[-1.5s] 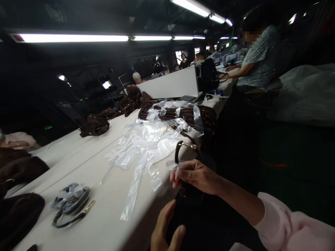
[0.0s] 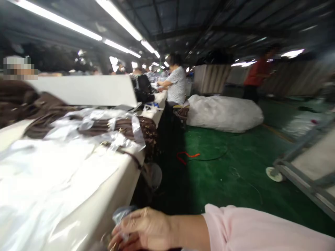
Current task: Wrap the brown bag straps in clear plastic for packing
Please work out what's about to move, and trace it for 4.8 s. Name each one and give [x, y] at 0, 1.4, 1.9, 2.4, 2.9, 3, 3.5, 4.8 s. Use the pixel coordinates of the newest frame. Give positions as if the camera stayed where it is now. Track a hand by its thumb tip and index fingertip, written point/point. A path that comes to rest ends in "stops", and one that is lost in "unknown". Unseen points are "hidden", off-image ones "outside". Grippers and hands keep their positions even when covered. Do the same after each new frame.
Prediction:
clear plastic sleeve: [123, 215] outside outside outside outside outside outside outside
right hand: [123, 231]/[113, 243] outside outside outside unknown

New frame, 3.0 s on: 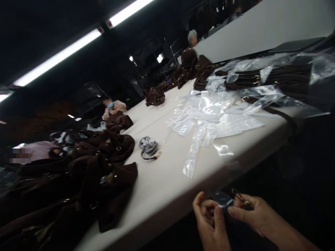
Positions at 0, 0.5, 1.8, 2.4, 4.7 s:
clear plastic sleeve: [222, 201] [234, 205] [232, 210] [231, 207] hidden
brown strap with gold clasps: [247, 205] outside outside outside hidden
left hand: [213, 201]/[203, 194] [240, 219]/[235, 206] [230, 218]/[233, 210] [234, 217]/[235, 219] unknown
right hand: [224, 205]/[237, 212] [230, 189]/[233, 209] [227, 200]/[239, 219] [229, 205]/[235, 212] unknown

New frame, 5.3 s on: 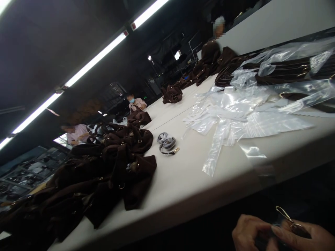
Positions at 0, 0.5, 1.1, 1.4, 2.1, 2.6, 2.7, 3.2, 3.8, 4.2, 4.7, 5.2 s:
clear plastic sleeve: hidden [269, 225] [299, 221] [312, 231] [311, 228] [320, 229] [315, 224] [318, 226] outside outside [321, 223] [327, 232]
brown strap with gold clasps: hidden hidden outside outside outside outside outside outside outside outside outside [310, 247]

